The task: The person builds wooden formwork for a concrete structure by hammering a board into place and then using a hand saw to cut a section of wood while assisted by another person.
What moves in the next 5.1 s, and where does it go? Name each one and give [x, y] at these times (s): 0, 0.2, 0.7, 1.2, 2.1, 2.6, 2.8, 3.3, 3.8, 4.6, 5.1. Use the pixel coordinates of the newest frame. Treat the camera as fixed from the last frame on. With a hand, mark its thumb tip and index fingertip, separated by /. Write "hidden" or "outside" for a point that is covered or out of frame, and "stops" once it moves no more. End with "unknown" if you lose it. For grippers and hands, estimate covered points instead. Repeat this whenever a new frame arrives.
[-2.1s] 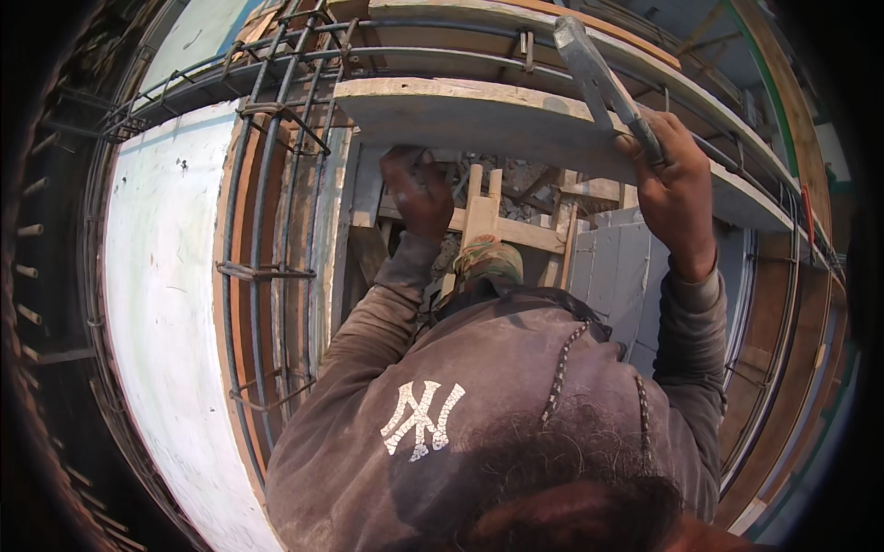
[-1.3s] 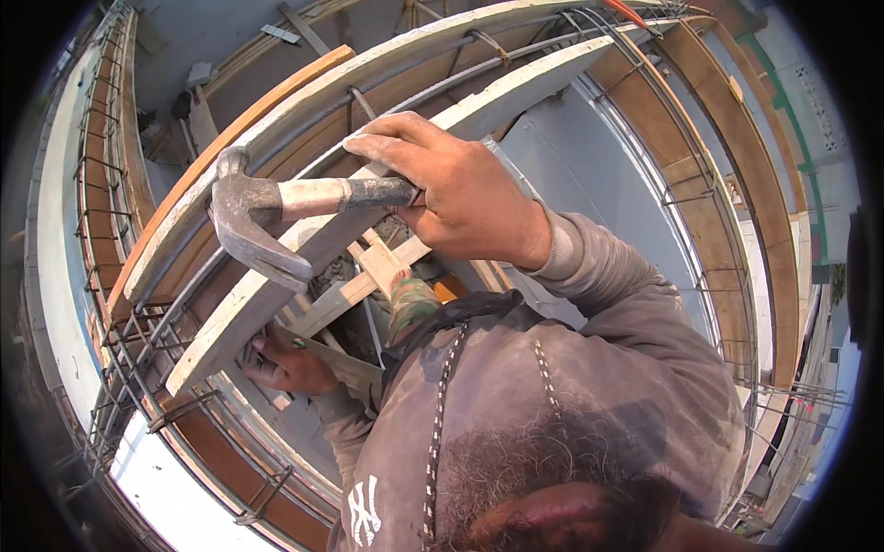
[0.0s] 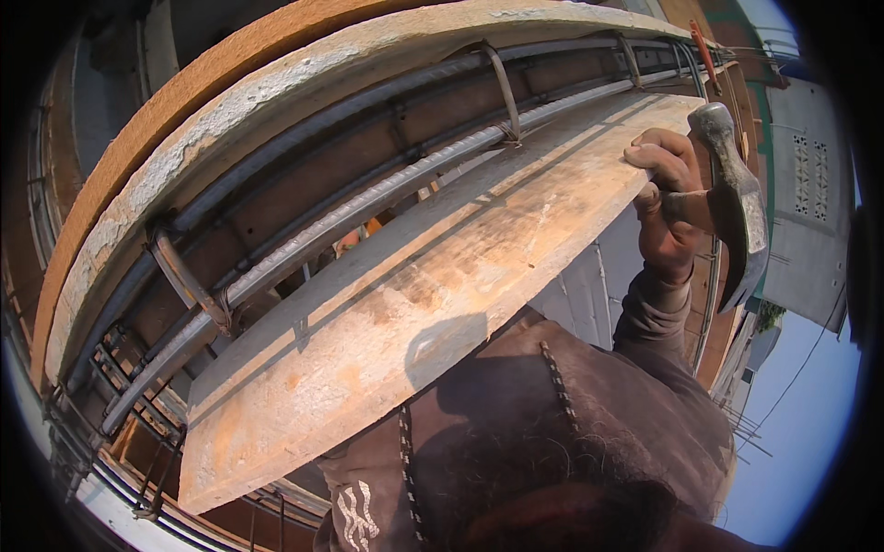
claw hammer: [716, 207] [713, 210] [711, 204] [690, 154] [622, 97] [642, 71] [648, 79] [639, 104] [420, 271] [282, 366] [328, 407]
wide grey formwork board: [442, 283] [446, 284] [451, 277] [433, 235] [395, 211] [319, 222] [309, 225] [301, 214] [297, 164] [304, 170] [310, 170]
left hand: [282, 368]/[248, 364] [280, 370]/[247, 365] [275, 370]/[247, 360] [253, 367]/[228, 357] [218, 349]/[202, 336] [221, 335]/[211, 332] [219, 330]/[211, 325] [213, 325]/[207, 323] [213, 323]/[206, 324] [214, 319]/[206, 329] [217, 315]/[207, 323]
right hand: [640, 193]/[628, 152] [636, 195]/[626, 157] [639, 193]/[625, 155] [622, 159]/[621, 121] [613, 131]/[620, 95] [617, 104]/[613, 73] [615, 109]/[615, 74] [592, 143]/[621, 96] [442, 308]/[441, 292] [349, 342]/[348, 324] [363, 367]/[360, 348]

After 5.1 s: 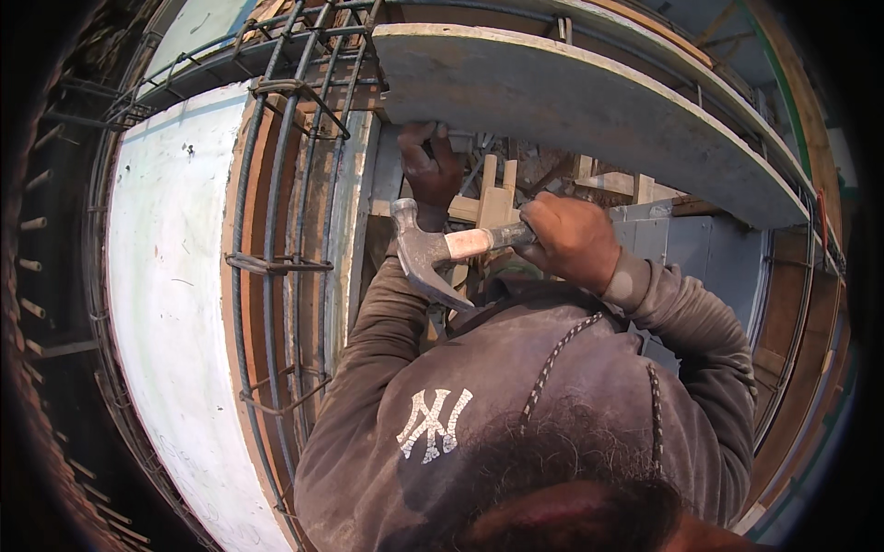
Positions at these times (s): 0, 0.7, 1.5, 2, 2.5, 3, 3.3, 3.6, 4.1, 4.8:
claw hammer: [459, 244] [616, 148] [717, 121] [710, 123] [704, 134] [688, 170] [540, 215] [468, 213] [465, 195] [462, 178]
left hand: [441, 131]/[429, 127] [438, 133]/[431, 128] [402, 129]/[391, 115] [365, 67]/[372, 71] [351, 59]/[375, 75] [356, 56]/[379, 73] [363, 53]/[386, 67] [363, 47]/[393, 61] [368, 44]/[388, 69] [366, 43]/[389, 69]
right hand: [518, 233]/[534, 213] [631, 178]/[643, 162] [711, 158]/[739, 136] [709, 161]/[739, 139] [709, 165]/[741, 143] [703, 188]/[729, 164] [576, 240]/[600, 239] [517, 243]/[536, 223] [511, 224]/[536, 208] [509, 211]/[531, 192]

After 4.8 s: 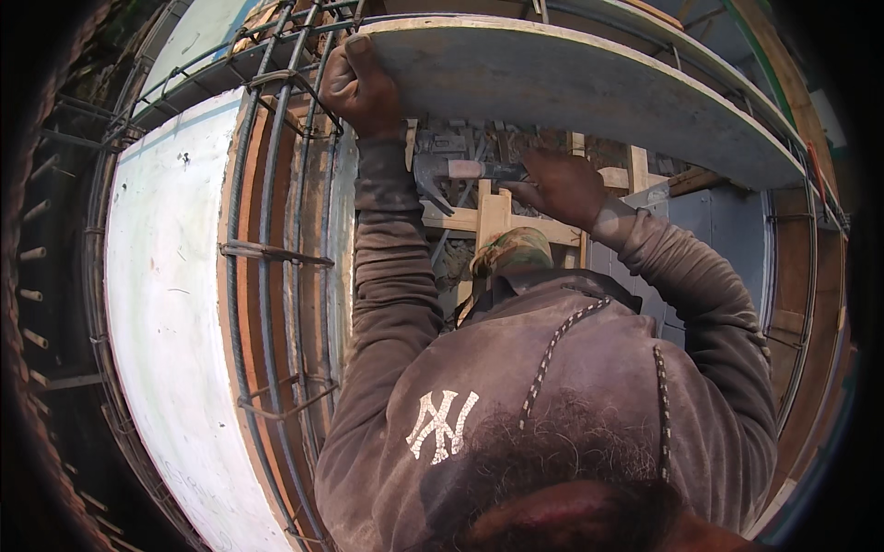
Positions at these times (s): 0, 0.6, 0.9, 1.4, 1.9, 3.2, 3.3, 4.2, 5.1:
claw hammer: [457, 170] [476, 243] [482, 267] [456, 162] [479, 230] [459, 154] [465, 220] [604, 264] [769, 274]
wide grey formwork board: [566, 80] [567, 78] [565, 78] [568, 78] [572, 78] [572, 84] [572, 82] [620, 105] [738, 151]
left hand: [353, 36]/[376, 63] [353, 38]/[379, 65] [352, 39]/[374, 67] [349, 39]/[378, 61] [351, 38]/[378, 65] [349, 36]/[378, 63] [347, 39]/[376, 63] [347, 48]/[357, 60] [662, 106]/[691, 79]
right hand: [507, 197]/[528, 177] [512, 213]/[525, 187] [511, 217]/[522, 188] [509, 189]/[525, 166] [509, 212]/[523, 186] [506, 181]/[529, 164] [502, 196]/[521, 174] [607, 289]/[615, 300] [756, 306]/[764, 310]

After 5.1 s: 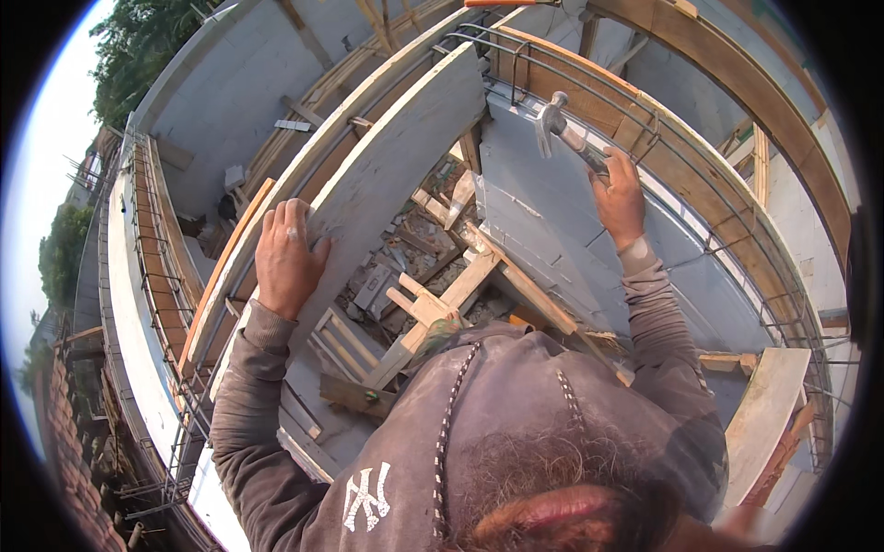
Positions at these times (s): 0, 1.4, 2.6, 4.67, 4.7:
claw hammer: [569, 135] [607, 143] [464, 55] [504, 426] [506, 425]
wide grey formwork board: [387, 172] [400, 192] [393, 198] [394, 163] [394, 163]
left hand: [326, 241]/[306, 208] [318, 156]/[352, 178] [325, 165]/[352, 184] [400, 61]/[401, 61] [398, 61]/[398, 61]
right hand: [594, 170]/[605, 159] [603, 161]/[616, 157] [422, 93]/[441, 85] [472, 433]/[481, 430] [474, 432]/[483, 429]

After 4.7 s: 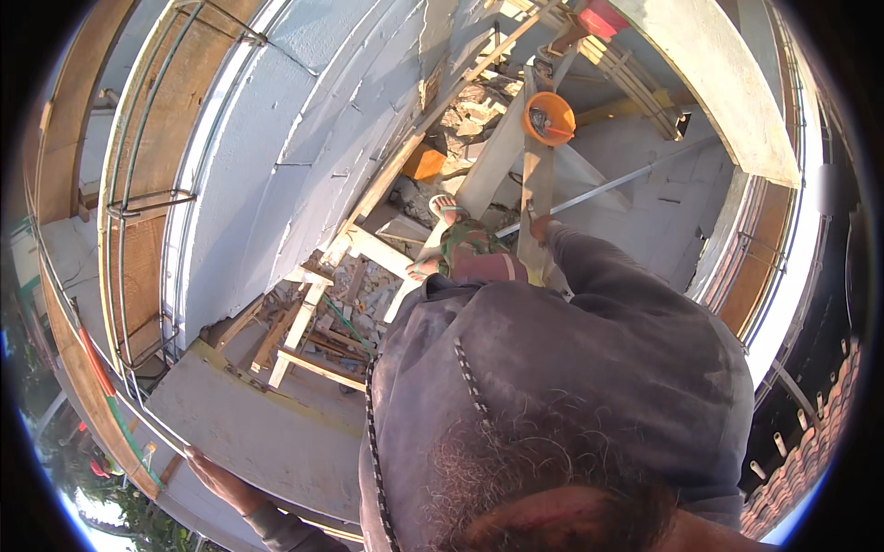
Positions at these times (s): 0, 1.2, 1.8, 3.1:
claw hammer: [533, 211] [136, 409] [137, 390] hidden
left hand: [192, 455]/[189, 440] [194, 429]/[190, 426] [197, 429]/[190, 429] [173, 166]/[120, 161]
right hand: [542, 247]/[540, 236] [132, 377]/[119, 369] [133, 359]/[123, 357] [523, 243]/[522, 239]

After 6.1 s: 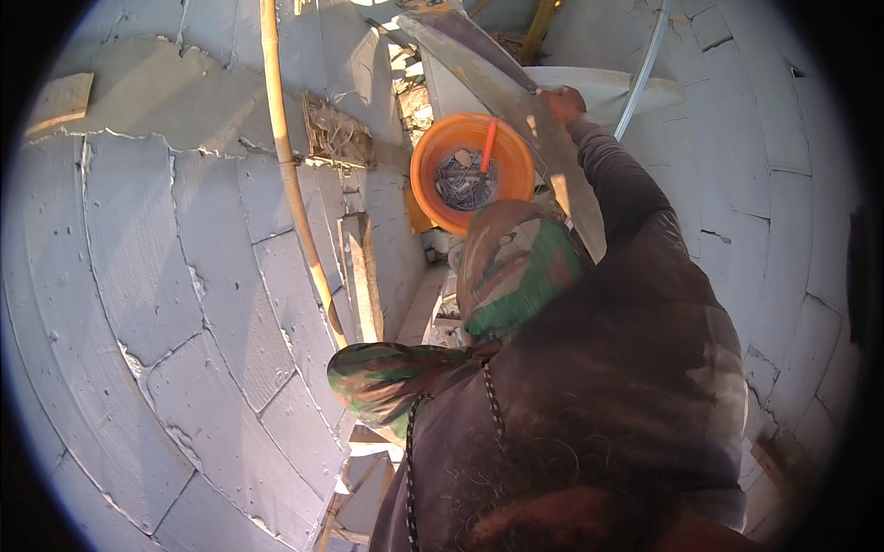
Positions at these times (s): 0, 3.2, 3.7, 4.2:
long narrow wooden plank: [532, 124] [558, 86] [586, 49] [613, 33]
hand saw: [470, 39] [546, 138] [584, 172] [606, 219]
right hand: [534, 89]/[543, 99] [622, 198]/[628, 194] [654, 242]/[659, 236] [676, 301]/[681, 291]

